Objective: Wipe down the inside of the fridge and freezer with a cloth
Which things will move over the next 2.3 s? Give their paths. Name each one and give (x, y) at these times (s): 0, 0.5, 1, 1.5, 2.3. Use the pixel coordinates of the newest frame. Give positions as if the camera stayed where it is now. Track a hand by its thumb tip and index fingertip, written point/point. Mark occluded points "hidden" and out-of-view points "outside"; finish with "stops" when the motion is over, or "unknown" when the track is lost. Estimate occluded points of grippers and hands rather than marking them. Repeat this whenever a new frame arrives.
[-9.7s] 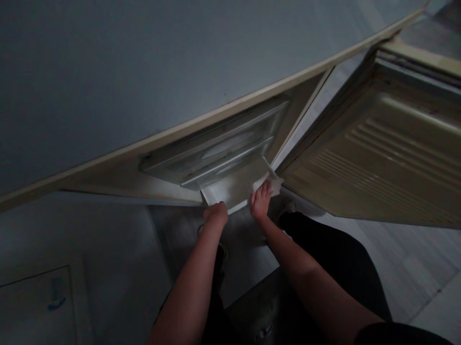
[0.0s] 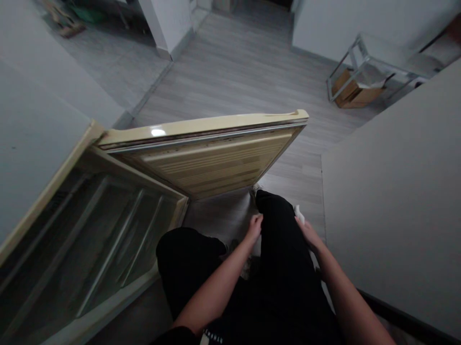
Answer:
white cloth: (299, 215) (301, 212) (303, 209) (273, 193) (232, 221)
left hand: (264, 211)/(262, 220) (260, 203)/(256, 214) (264, 214)/(261, 211) (249, 200)/(250, 197) (229, 207)/(227, 208)
right hand: (293, 217)/(288, 223) (287, 224)/(291, 228) (298, 208)/(297, 213) (280, 193)/(269, 195) (235, 210)/(227, 217)

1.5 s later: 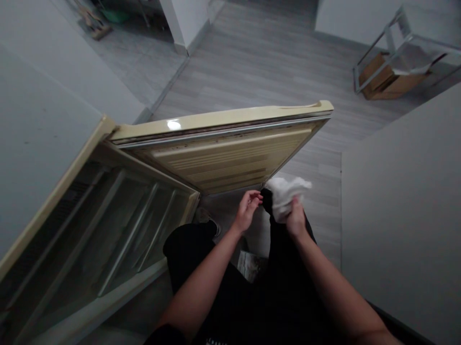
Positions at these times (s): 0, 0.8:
white cloth: (286, 195) (240, 220)
left hand: (260, 201)/(260, 196) (238, 205)/(236, 206)
right hand: (293, 195)/(281, 196) (244, 209)/(236, 215)

